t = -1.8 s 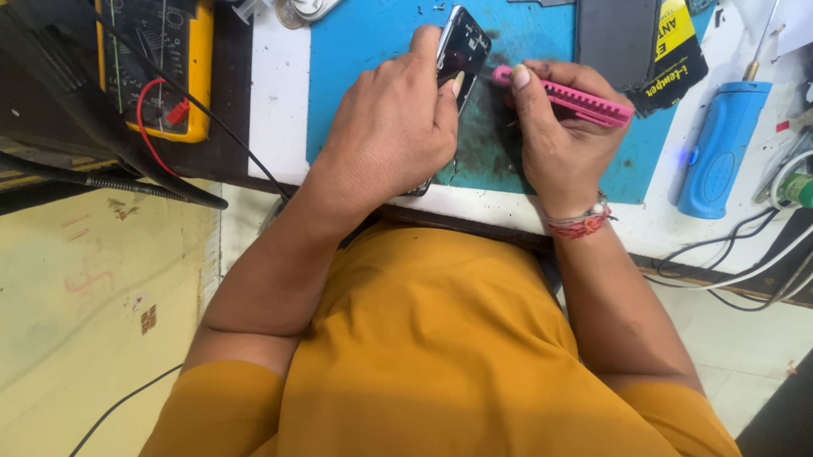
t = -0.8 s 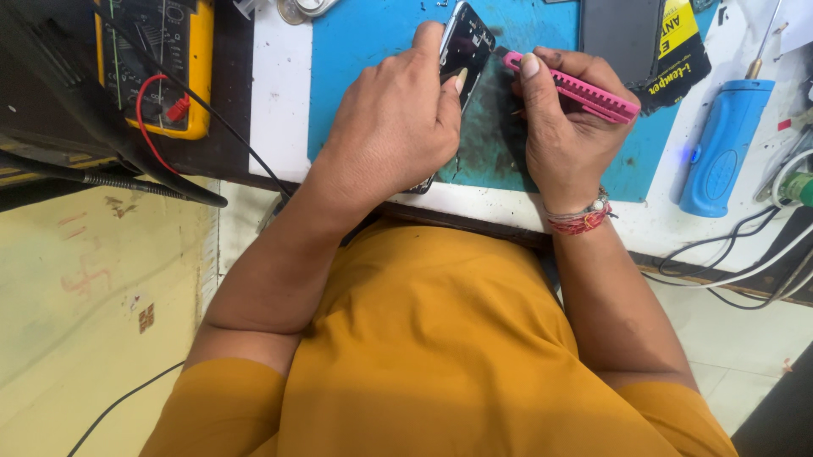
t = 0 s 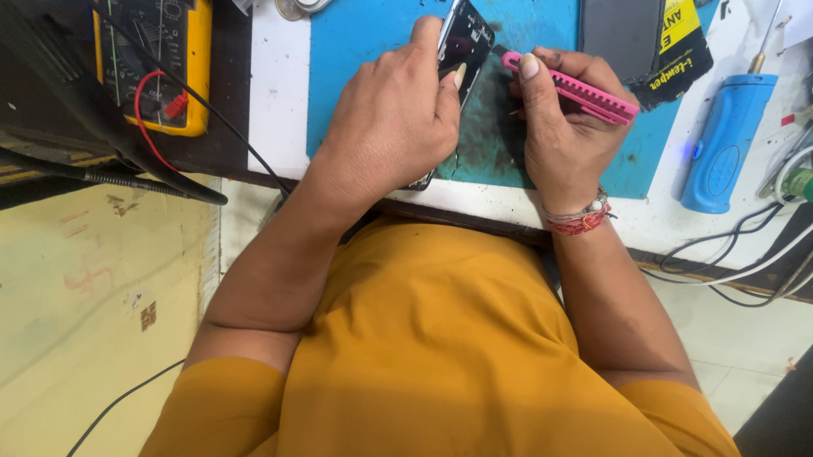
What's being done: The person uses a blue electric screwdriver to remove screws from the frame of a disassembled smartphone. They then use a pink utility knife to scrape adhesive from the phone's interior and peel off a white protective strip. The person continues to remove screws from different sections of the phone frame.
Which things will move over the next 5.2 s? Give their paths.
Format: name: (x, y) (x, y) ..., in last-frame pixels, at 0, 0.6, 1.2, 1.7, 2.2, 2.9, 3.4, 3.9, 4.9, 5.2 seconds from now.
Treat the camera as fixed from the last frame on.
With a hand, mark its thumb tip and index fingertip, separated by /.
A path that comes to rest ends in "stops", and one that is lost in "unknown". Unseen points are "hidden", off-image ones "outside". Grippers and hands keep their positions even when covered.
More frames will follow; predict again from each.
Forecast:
disassembled smartphone frame: (445, 91) (444, 90) (444, 91) (444, 90) (444, 91) (443, 92) (440, 91) (445, 72) stops
pink utility knife: (569, 86) (562, 96) (566, 88) (563, 86) (563, 85) (534, 136) (505, 214) (575, 77) (552, 106) (519, 149)
left hand: (448, 79)/(432, 45) (450, 77)/(434, 51) (449, 78)/(433, 52) (447, 76)/(430, 54) (447, 77)/(431, 50) (444, 78)/(429, 51) (446, 71)/(429, 53) (456, 43)/(448, 1) (459, 48)/(450, 3) (450, 52)/(445, 2)
right hand: (530, 63)/(538, 59) (522, 71)/(530, 70) (525, 65)/(534, 60) (514, 56)/(508, 49) (514, 61)/(497, 62) (485, 113)/(474, 110) (459, 197)/(445, 185) (526, 55)/(527, 36) (503, 81)/(503, 73) (484, 121)/(476, 115)

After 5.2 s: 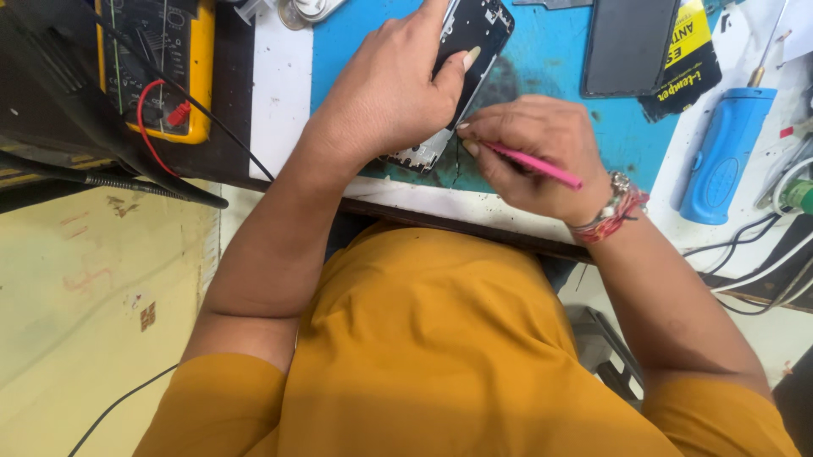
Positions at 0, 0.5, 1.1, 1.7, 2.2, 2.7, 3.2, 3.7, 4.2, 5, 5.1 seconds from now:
pink utility knife: (523, 160) (515, 178) (592, 102) (587, 59) (585, 61) (588, 57) (585, 63) (594, 56) (587, 62) (583, 71) (581, 74)
left hand: (455, 63)/(450, 14) (462, 58)/(450, 16) (458, 64)/outside (465, 64)/outside (465, 64)/outside (470, 60)/(453, 29) stops
right hand: (488, 132)/(480, 126) (467, 152)/(462, 143) (530, 82)/(529, 68) (532, 37)/(529, 30) (527, 37)/(526, 32) (534, 35)/(531, 29) (527, 47)/(523, 47) (538, 30)/(536, 25) (533, 39)/(528, 35) (525, 50)/(524, 47) (528, 48)/(527, 44)

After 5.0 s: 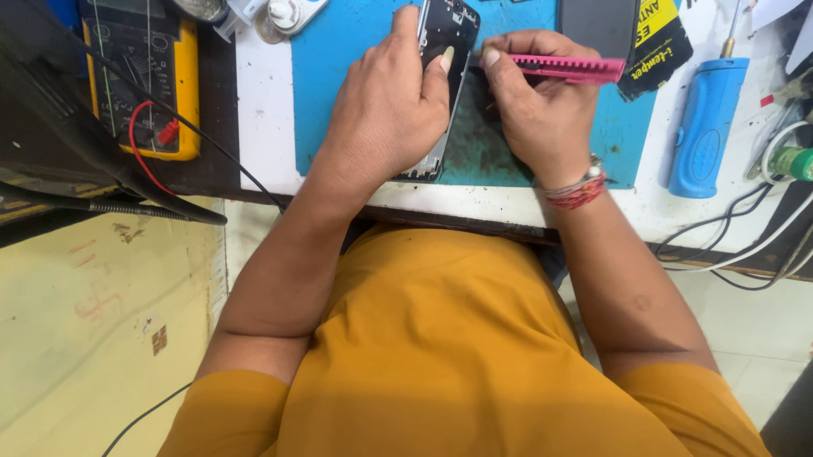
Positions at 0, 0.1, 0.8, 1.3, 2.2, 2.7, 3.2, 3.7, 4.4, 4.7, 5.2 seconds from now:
disassembled smartphone frame: (434, 88) (436, 87) (434, 83) (432, 81) (441, 194) (414, 195) (483, 208) (474, 156) (480, 156) stops
pink utility knife: (550, 66) (548, 69) (542, 79) (539, 96) (560, 193) (500, 243) (601, 142) (657, 64) hidden hidden hidden
left hand: (440, 61)/(423, 37) (438, 63)/(420, 33) (436, 58)/(417, 30) (439, 57)/(418, 38) (447, 167)/(433, 149) (405, 170)/(406, 158) (319, 184)/(434, 197) (404, 98)/(516, 134) (436, 120)/(515, 133) (439, 122)/(512, 132) (443, 120)/(515, 135)
right hand: (492, 50)/(491, 46) (494, 47)/(494, 44) (484, 66)/(483, 65) (480, 78)/(480, 72) (527, 189)/(523, 192) (470, 248)/(472, 236) (551, 141)/(536, 147) (626, 34)/(590, 40) (496, 76)/(490, 46) (482, 72)/(482, 56) (477, 75)/(480, 65)

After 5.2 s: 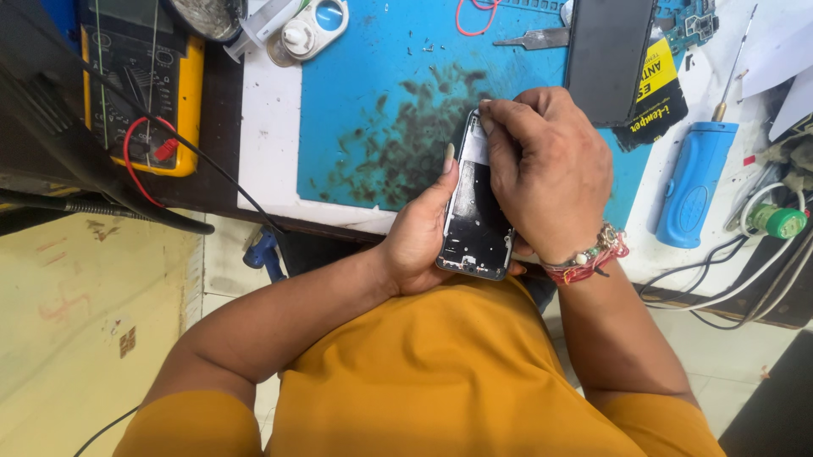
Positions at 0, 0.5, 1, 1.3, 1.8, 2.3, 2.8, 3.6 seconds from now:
disassembled smartphone frame: (483, 196) (483, 193) (482, 194) (484, 194) (482, 196) (486, 192) (481, 191) (464, 177)
pink utility knife: hidden hidden hidden hidden hidden hidden (639, 76) (670, 101)
black phone case: (608, 48) (608, 48) (608, 48) (608, 48) (608, 48) (608, 48) (609, 29) (610, 71)
left hand: (448, 156)/(517, 175) (448, 162)/(508, 176) (446, 156)/(514, 173) (445, 158)/(514, 177) (443, 154)/(513, 173) (445, 154)/(506, 172) (431, 142)/(522, 169) (417, 152)/(494, 154)
right hand: (486, 119)/(490, 109) (486, 120)/(489, 110) (488, 117)/(491, 106) (484, 122)/(487, 111) (485, 139)/(481, 132) (485, 196)/(468, 180) (551, 103)/(650, 53) (643, 92)/(651, 84)

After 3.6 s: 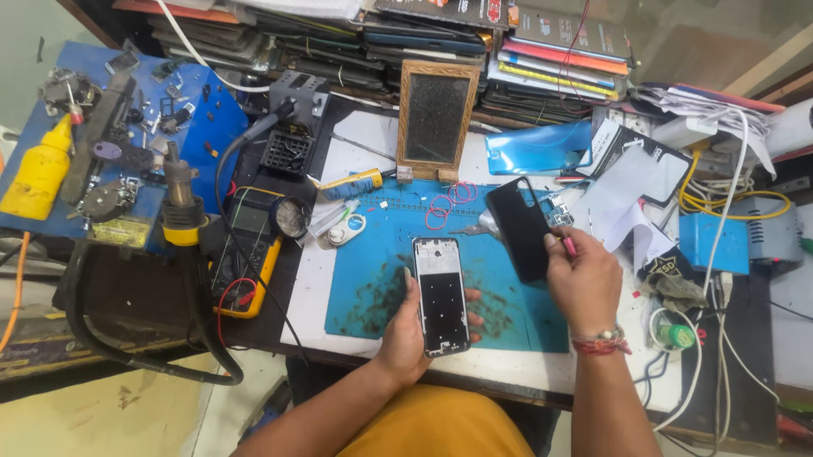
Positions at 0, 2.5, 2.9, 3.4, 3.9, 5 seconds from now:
disassembled smartphone frame: (441, 296) (447, 258) (447, 261) (444, 260) (455, 275) (432, 273)
pink utility knife: (568, 245) hidden hidden (608, 183) hidden hidden
black phone case: (522, 228) hidden hidden (551, 179) (576, 193) (576, 193)
left hand: (406, 278)/(461, 280) (442, 255)/(462, 231) (441, 258)/(461, 232) (457, 295)/(434, 224) (467, 316)/(427, 230) (458, 312)/(428, 233)

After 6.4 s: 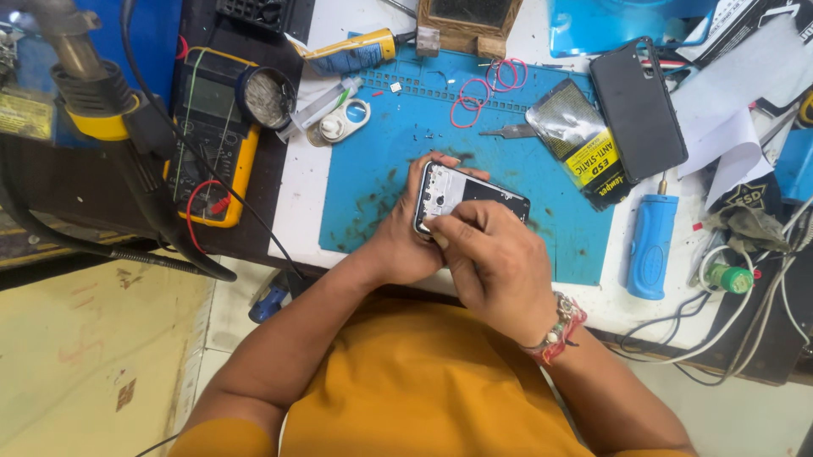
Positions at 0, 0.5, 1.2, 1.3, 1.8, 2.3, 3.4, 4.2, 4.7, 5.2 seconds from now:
disassembled smartphone frame: (469, 207) (471, 208) (449, 208) (448, 208) (449, 209) (474, 205) (454, 206) (451, 205) (456, 207) (458, 200)
right hand: (449, 240)/(435, 219) (451, 241)/(436, 221) (463, 193)/(450, 164) (464, 195)/(452, 164) (465, 202)/(449, 175) (464, 245)/(436, 234) (470, 192)/(460, 173) (461, 179)/(461, 163) (475, 193)/(459, 170) (470, 214)/(451, 194)

